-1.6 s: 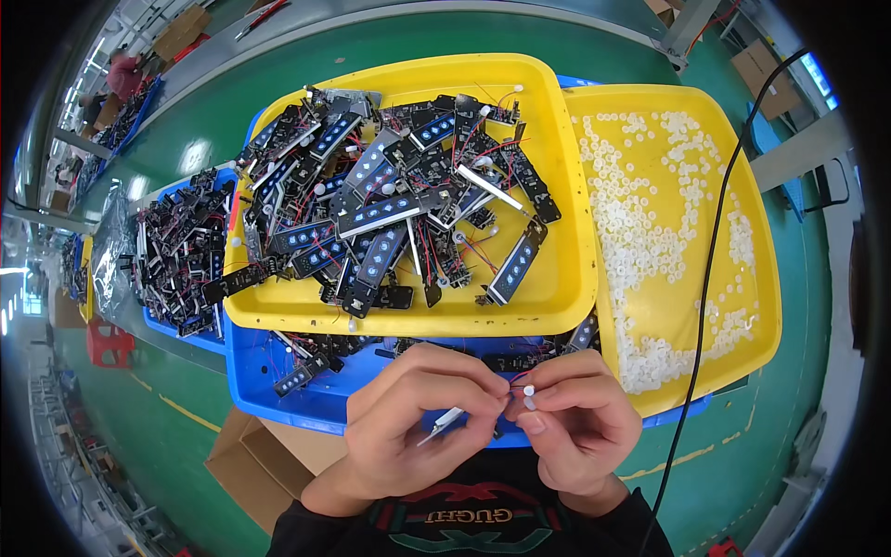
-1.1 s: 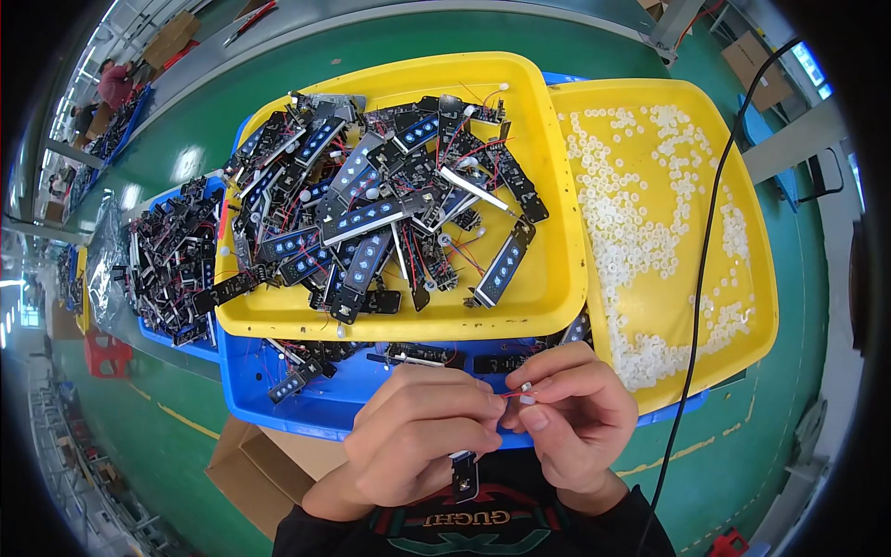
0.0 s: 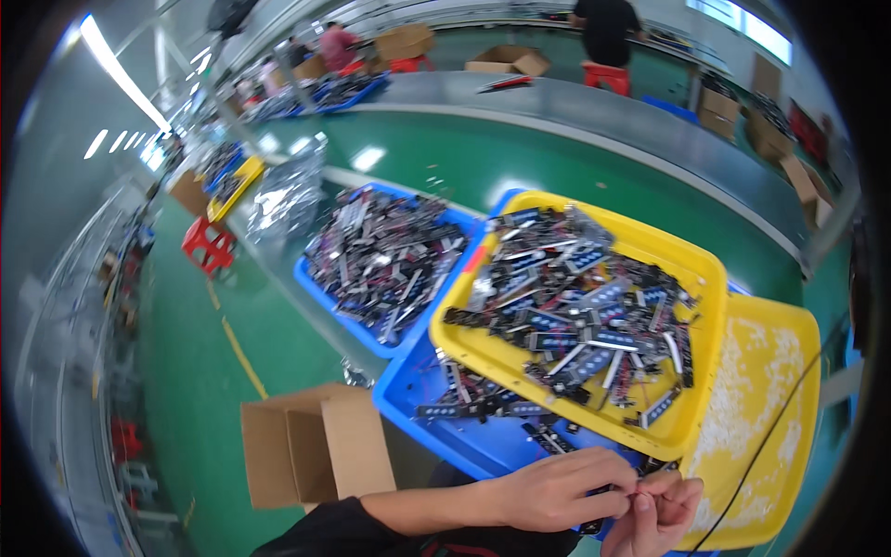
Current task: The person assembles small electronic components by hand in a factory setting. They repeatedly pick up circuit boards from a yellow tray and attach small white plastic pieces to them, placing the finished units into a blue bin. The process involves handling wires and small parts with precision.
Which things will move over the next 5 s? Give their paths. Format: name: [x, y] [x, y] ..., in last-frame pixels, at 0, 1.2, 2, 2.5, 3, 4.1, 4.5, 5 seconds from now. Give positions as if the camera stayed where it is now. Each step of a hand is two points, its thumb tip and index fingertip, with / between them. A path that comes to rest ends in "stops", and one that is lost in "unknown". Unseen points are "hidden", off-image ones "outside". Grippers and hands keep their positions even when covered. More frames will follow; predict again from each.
black circuit board with wires: [593, 518] hidden hidden [594, 258] [652, 271] stops
left hand: [608, 513]/[616, 501] [623, 512]/[625, 502] [611, 507]/[617, 492] [584, 319]/[615, 306] [653, 268]/[656, 235] [278, 366]/[252, 274] [244, 364]/[215, 283] [215, 353]/[196, 287]
right hand: [642, 496]/[668, 495] [661, 497]/[672, 507] [639, 501]/[658, 491] [702, 505]/[715, 493] [699, 498]/[715, 484] [695, 484]/[704, 447] [696, 488]/[709, 450] [699, 478]/[721, 440]

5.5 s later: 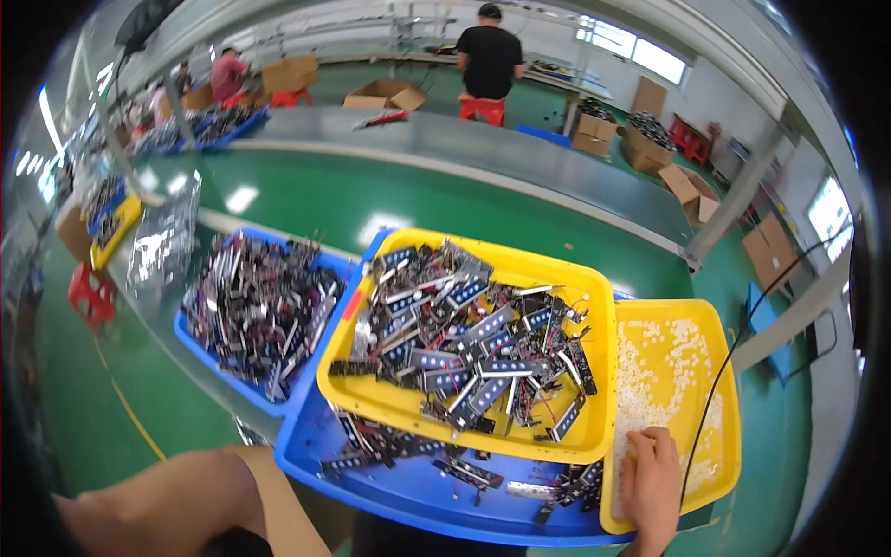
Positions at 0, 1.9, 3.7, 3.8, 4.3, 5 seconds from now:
black circuit board with wires: hidden hidden [545, 527] [541, 529] [548, 505] [527, 508]
right hand: [630, 466]/[634, 440] [519, 508]/[526, 493] [561, 503]/[573, 486] [563, 503]/[574, 487] [569, 498]/[579, 482] [541, 518]/[552, 503]

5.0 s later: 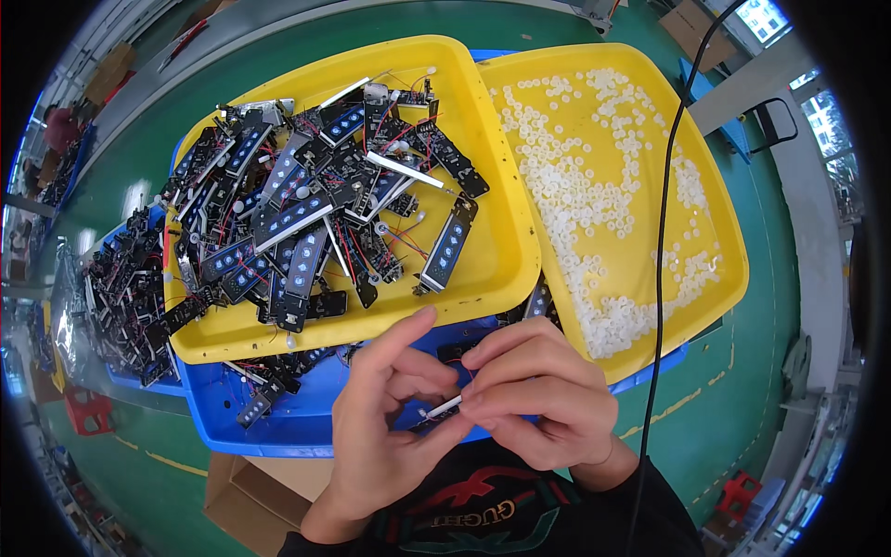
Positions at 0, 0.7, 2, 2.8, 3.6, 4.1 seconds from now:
black circuit board with wires: [443, 408] [432, 396] [474, 380] [237, 137] [285, 120] [285, 120]
black circuit board with wires: [385, 357] [385, 357] [385, 357] [385, 357] [410, 358] [397, 415]
left hand: [476, 410]/[417, 311] [463, 414]/[448, 376] [480, 387]/[460, 376] [213, 194]/[217, 152] [380, 385]/[394, 343] [400, 420]/[393, 393]
right hand: [474, 412]/[471, 397] [486, 391]/[489, 368] [525, 378]/[520, 369] [609, 300]/[621, 269] [563, 352]/[581, 347] [478, 391]/[485, 367]

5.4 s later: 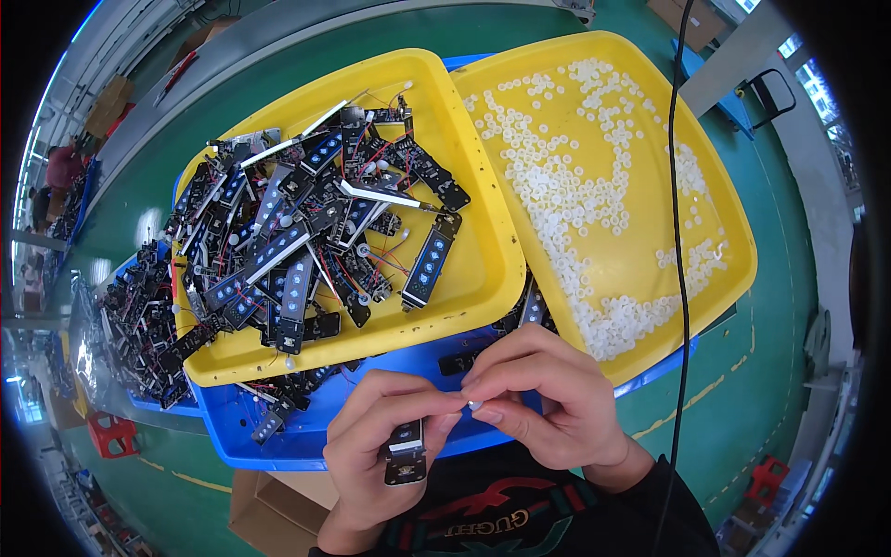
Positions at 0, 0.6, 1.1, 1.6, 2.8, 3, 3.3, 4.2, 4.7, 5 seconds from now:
black circuit board with wires: [405, 448] [434, 437] [457, 424] [163, 362] hidden hidden hidden hidden hidden hidden
black circuit board with wires: [462, 362] [462, 362] [462, 362] [462, 362] [481, 362] [477, 376] [463, 386] [350, 414] [344, 417] [371, 419]
small white plastic cap: hidden hidden hidden hidden [576, 280] hidden hidden hidden [460, 426] [469, 422]
left hand: [460, 413]/[454, 395] [468, 419]/[444, 390] [482, 429]/[467, 395] [219, 365]/[198, 343] [448, 388]/[455, 339] [437, 391]/[449, 346] [412, 410]/[425, 386] [403, 444]/[390, 412] [403, 429]/[399, 418] [429, 432]/[427, 413]
right hand: [477, 413]/[468, 386] [477, 408]/[491, 391] [495, 421]/[525, 410] [531, 349]/[535, 315] [587, 290]/[602, 283] [604, 279]/[625, 277] [600, 295]/[611, 280] [458, 427]/[448, 407] [464, 428]/[458, 396] [470, 424]/[467, 390]

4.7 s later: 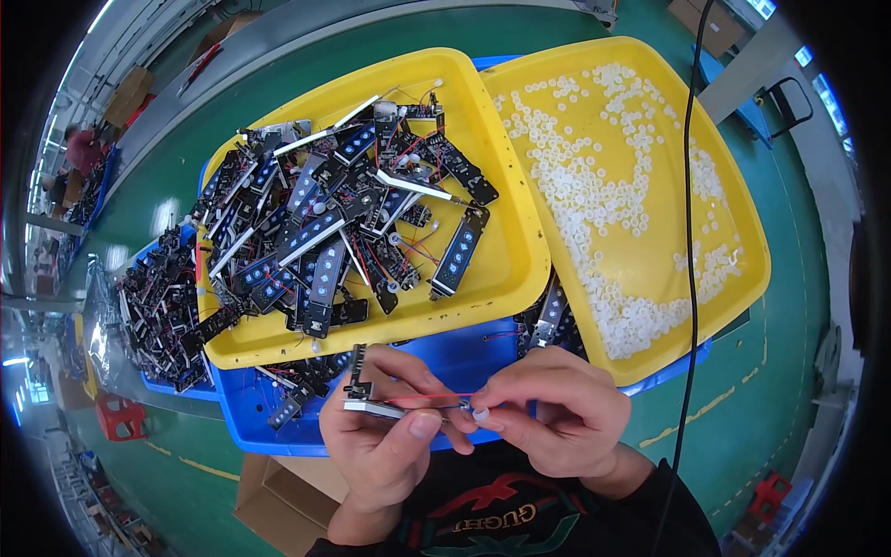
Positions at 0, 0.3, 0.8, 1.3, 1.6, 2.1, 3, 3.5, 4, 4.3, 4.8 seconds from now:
black circuit board with wires: [370, 398] [398, 399] [444, 386] [531, 341] hidden hidden hidden hidden hidden hidden hidden
black circuit board with wires: hidden hidden hidden hidden hidden hidden hidden hidden [393, 380] [410, 398] [419, 406]
small white plastic cap: [480, 414] [489, 409] [517, 412] hidden hidden hidden hidden hidden hidden hidden hidden
small white plastic cap: hidden hidden hidden hidden hidden hidden hidden hidden [514, 378] [500, 396] [503, 394]
left hand: [425, 415]/[421, 404] [450, 419]/[448, 401] [483, 416]/[481, 397] [518, 393]/[486, 363] [313, 186]/[272, 173] [299, 395]/[284, 389] [363, 358]/[359, 333] [383, 391]/[371, 371] [434, 401]/[417, 369] [455, 411]/[438, 386] [466, 419]/[447, 393]
right hand: [483, 416]/[481, 383] [489, 413]/[490, 377] [518, 407]/[563, 377] [576, 355]/[579, 338] [621, 277]/[637, 247] [649, 280]/[649, 277] [494, 391]/[481, 389] [487, 388]/[475, 383] [507, 380]/[504, 366] [504, 394]/[503, 380] [508, 402]/[517, 357]

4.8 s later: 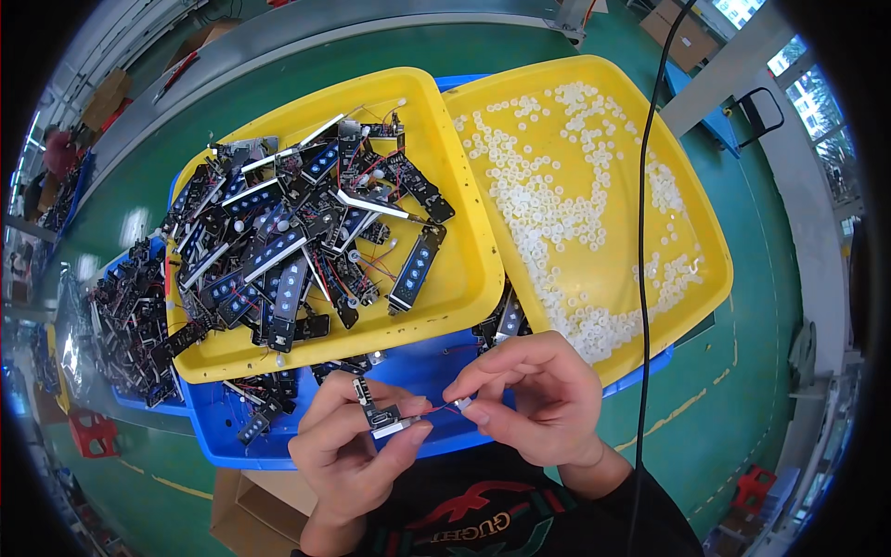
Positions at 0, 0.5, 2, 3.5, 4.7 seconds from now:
black circuit board with wires: [383, 416] [417, 431] [407, 418] hidden hidden
left hand: [430, 429]/[410, 404] [451, 439]/[442, 416] [412, 445]/[424, 415] [361, 402]/[354, 363] [294, 393]/[315, 366]
right hand: [470, 412]/[476, 367] [476, 414]/[489, 382] [472, 417]/[479, 411] [567, 312]/[571, 297] [506, 478]/[489, 404]

